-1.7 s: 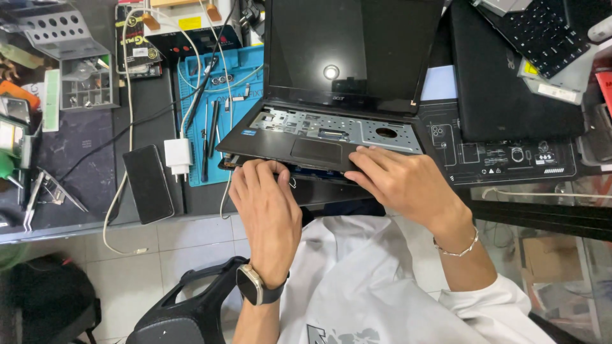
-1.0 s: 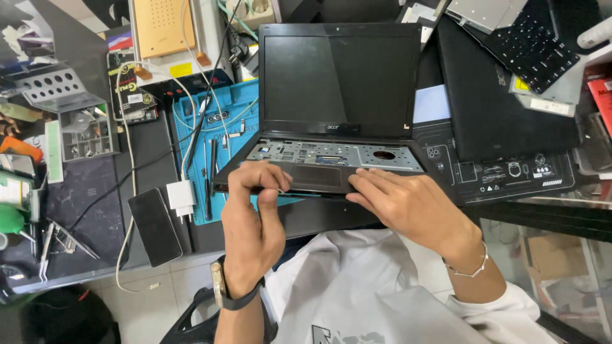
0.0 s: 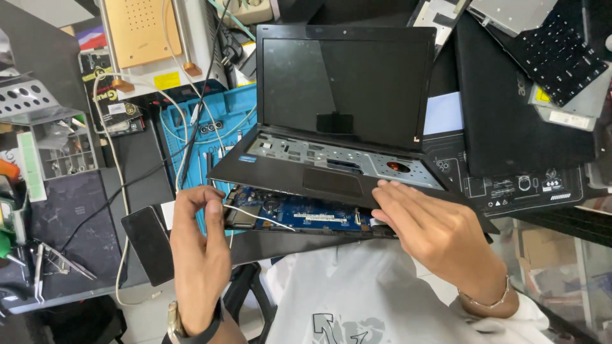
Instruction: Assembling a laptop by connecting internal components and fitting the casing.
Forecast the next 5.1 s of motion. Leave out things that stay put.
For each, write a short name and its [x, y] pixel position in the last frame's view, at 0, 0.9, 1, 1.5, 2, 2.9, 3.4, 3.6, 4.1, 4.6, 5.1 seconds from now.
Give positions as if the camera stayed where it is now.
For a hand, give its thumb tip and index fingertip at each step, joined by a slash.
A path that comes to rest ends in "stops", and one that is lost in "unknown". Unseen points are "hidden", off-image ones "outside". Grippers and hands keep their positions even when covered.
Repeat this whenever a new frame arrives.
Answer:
black Acer laptop: [337, 143] [330, 146] [329, 145] [322, 112] [316, 106] [316, 124] [315, 124] [310, 123] [301, 121] stops
thin white antenna wire: [258, 217] [258, 205] [256, 194] [263, 116] [274, 103] [300, 142] [309, 184] [292, 205] [295, 182] [278, 194] [238, 181]
left hand: [214, 199]/[214, 200] [214, 205]/[213, 200] [209, 182]/[209, 179] [206, 68]/[220, 65] [220, 59]/[245, 70] [285, 195]/[271, 203] [307, 209]/[301, 210] [303, 229]/[296, 231] [299, 198]/[279, 204] [274, 209]/[288, 187] [234, 214]/[252, 182]
right hand: [378, 214]/[385, 192] [362, 217]/[368, 191] [362, 210]/[368, 190] [368, 154]/[375, 135] [366, 142]/[372, 124] [354, 178]/[354, 166] [359, 168]/[349, 163] [366, 162]/[340, 161] [359, 156]/[334, 154] [349, 155]/[334, 148] [348, 156]/[336, 146]

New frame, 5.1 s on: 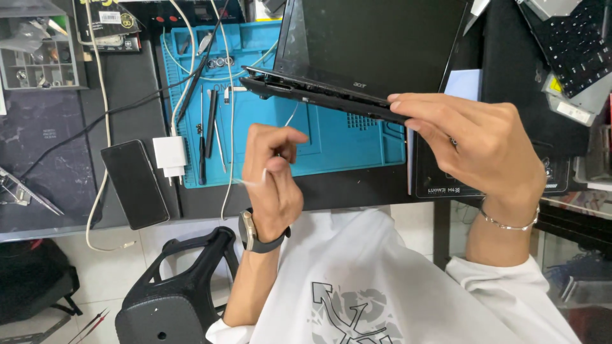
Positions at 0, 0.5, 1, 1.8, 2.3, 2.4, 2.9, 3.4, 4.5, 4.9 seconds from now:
black Acer laptop: [363, 73] [363, 71] [360, 74] [359, 74] [362, 76] [363, 79] [378, 68] [375, 60] [378, 81] [379, 75]
thin white antenna wire: [287, 124] [308, 104] [299, 105] [304, 103] [297, 119] [306, 121] [297, 142] [293, 186] hidden hidden
left hand: [283, 160]/[296, 130] [309, 119]/[312, 140] [295, 118]/[309, 135] [309, 113]/[315, 137] [291, 127]/[304, 136] [298, 132]/[307, 144] [302, 153]/[295, 168] [302, 184]/[307, 178] [282, 190]/[284, 176] [305, 207]/[290, 183]
right hand: [407, 120]/[402, 105] [416, 111]/[411, 92] [408, 119]/[400, 102] [408, 117]/[401, 100] [405, 142]/[387, 128] [398, 144]/[380, 126] [346, 142]/[364, 138] [328, 167]/[343, 157] [334, 187]/[338, 175] [342, 195]/[342, 175]

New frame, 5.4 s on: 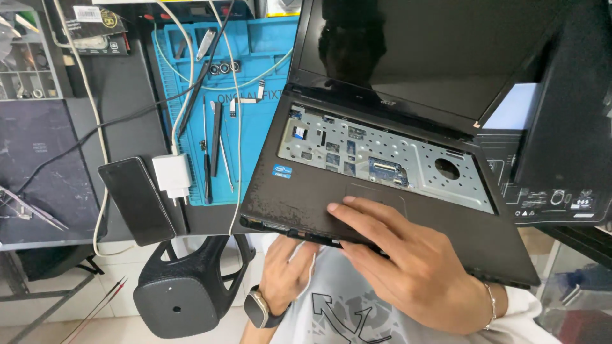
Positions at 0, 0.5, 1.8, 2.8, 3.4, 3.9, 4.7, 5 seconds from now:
black Acer laptop: [387, 117] [386, 113] [344, 134] [364, 142] [390, 141] [392, 148] [388, 149] [385, 143]
thin white antenna wire: [312, 266] [275, 282] [298, 181] [299, 189] [309, 224] [315, 237] [275, 240] [297, 231]
left hand: [317, 246]/[314, 241] [281, 278]/[301, 260] [300, 187]/[293, 191] [294, 194]/[264, 183] [301, 208]/[295, 193] [313, 221]/[298, 202] [240, 265]/[220, 254] [274, 209]/[259, 226]
right hand: [350, 251]/[352, 243] [347, 252]/[349, 243] [357, 188]/[354, 171] [338, 219]/[345, 212] [328, 234]/[317, 213] [334, 232]/[318, 216] [341, 203]/[345, 176] [355, 194]/[362, 171]

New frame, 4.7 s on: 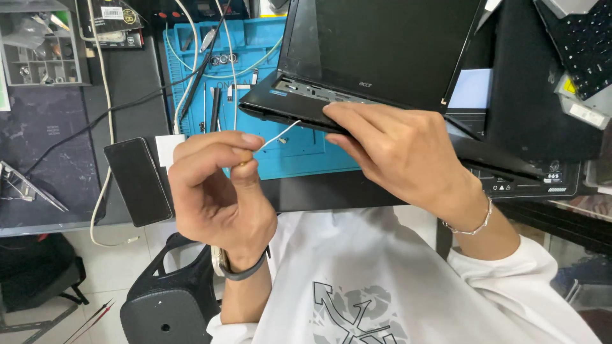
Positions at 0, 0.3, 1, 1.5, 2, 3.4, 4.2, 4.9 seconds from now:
black Acer laptop: [367, 82] [365, 83] [375, 70] [367, 62] [360, 64] [377, 67] [369, 58] [359, 59]
thin white antenna wire: [277, 137] [296, 112] [310, 86] [323, 89] [334, 82] [356, 106] [355, 65] [349, 60]
left hand: [248, 152]/[230, 152] [277, 94]/[266, 103] [293, 117]/[272, 123] [315, 141]/[312, 135] [311, 122]/[309, 116] [309, 88]/[261, 60] [295, 75]/[281, 62] [296, 72]/[275, 64]
right hand: [331, 138]/[334, 110] [343, 134]/[347, 111] [367, 78]/[371, 55] [361, 72]/[367, 50] [355, 70]/[353, 41] [386, 127]/[385, 87] [394, 99]/[399, 66] [390, 97]/[392, 61]

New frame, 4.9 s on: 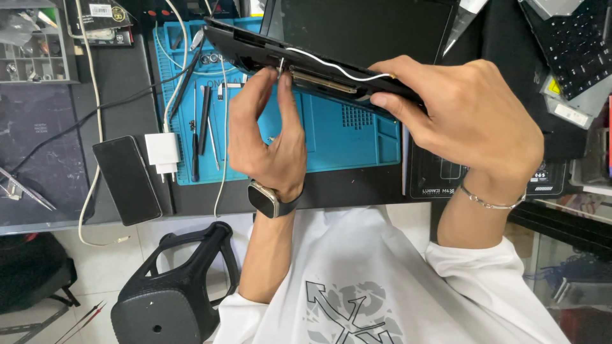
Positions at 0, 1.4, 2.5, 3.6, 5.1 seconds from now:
black Acer laptop: [344, 65] [337, 59] [361, 64] [363, 98] [377, 94]
thin white antenna wire: [335, 67] [330, 135] [277, 135] [286, 202] [277, 179]
left hand: [283, 79]/[262, 72] [330, 164]/[343, 147] [298, 199]/[298, 190] [278, 162]/[278, 143] [383, 200]/[390, 178]
right hand: [375, 102]/[377, 67] [375, 95]/[383, 59] [373, 108]/[378, 82] [374, 187]/[371, 156] [423, 208]/[424, 184]

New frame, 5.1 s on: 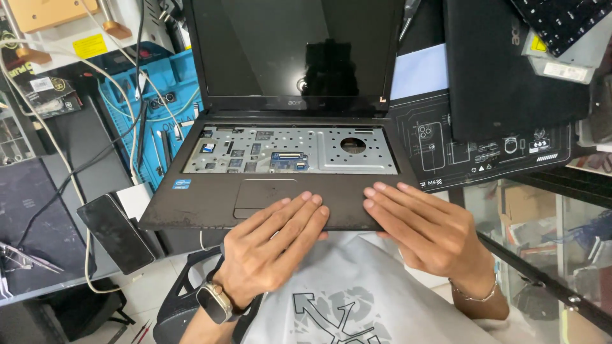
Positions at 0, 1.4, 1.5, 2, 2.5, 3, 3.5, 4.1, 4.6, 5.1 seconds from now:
black Acer laptop: [295, 115] [294, 125] [295, 123] [299, 121] [292, 111] [296, 119] [292, 120] [268, 71] [261, 64] [267, 73]
thin white antenna wire: [201, 239] [195, 262] hidden hidden hidden hidden hidden [265, 227] stops
left hand: [324, 229]/[322, 207] [297, 251]/[302, 235] [297, 255]/[301, 240] [246, 210]/[235, 188] [187, 129]/[204, 131] [180, 124]/[199, 130] [187, 127]/[195, 140] [181, 91]/[185, 96] [162, 113]/[189, 117] [161, 120]/[189, 140]
right hand: [375, 223]/[370, 199] [428, 160]/[417, 177] [406, 159]/[383, 172] [393, 132]/[373, 134] [395, 122]/[374, 122] [395, 101]/[387, 104] [383, 101]/[379, 97] [366, 42]/[354, 60] [371, 71]/[356, 76] [384, 111]/[367, 114]

